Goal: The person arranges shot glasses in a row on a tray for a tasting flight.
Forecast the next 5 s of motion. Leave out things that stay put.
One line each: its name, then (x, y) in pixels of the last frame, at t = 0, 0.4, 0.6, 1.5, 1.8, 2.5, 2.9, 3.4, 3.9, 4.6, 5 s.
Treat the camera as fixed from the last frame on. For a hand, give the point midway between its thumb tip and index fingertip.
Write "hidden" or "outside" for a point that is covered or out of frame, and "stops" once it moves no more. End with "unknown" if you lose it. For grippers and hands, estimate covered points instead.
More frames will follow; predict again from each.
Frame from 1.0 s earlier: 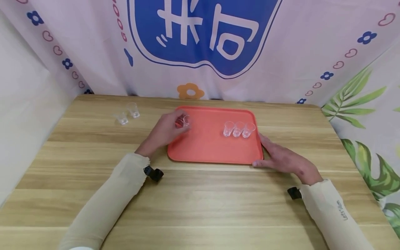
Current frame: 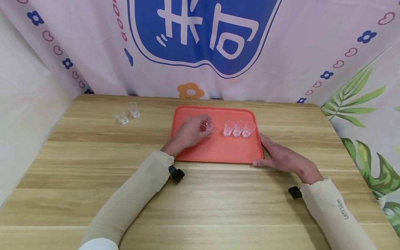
clear shot glass: (207, 127) (213, 127) (216, 128) stops
left hand: (207, 128) (212, 129) (214, 128) (214, 130) (214, 129) (196, 124) (175, 118) (148, 112) (123, 108) (118, 110) (118, 112)

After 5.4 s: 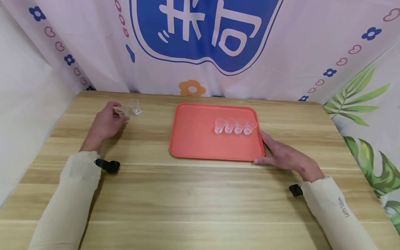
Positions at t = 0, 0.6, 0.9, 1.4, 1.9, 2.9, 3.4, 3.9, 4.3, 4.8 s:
clear shot glass: (123, 114) (124, 113) (123, 113) (126, 112) (139, 110) (188, 120) (203, 124) (208, 126) stops
left hand: (119, 110) (120, 112) (121, 112) (124, 110) (144, 110) (188, 122) (200, 126) (205, 127) stops

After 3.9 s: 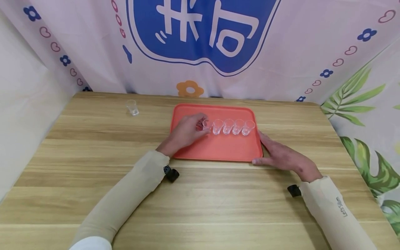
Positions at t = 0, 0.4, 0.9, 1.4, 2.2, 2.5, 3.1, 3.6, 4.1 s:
left hand: (203, 127) (205, 128) (205, 127) (204, 127) (198, 123) (183, 113) (147, 103) (129, 100) (126, 103)

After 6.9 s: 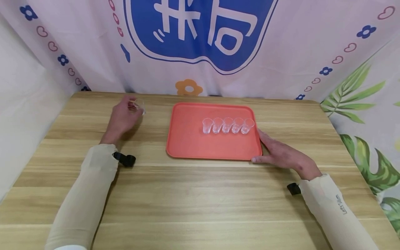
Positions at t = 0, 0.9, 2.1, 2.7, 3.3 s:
clear shot glass: (140, 108) (142, 110) (183, 118) (196, 125) (196, 125)
left hand: (135, 104) (140, 105) (183, 119) (192, 124) (192, 125)

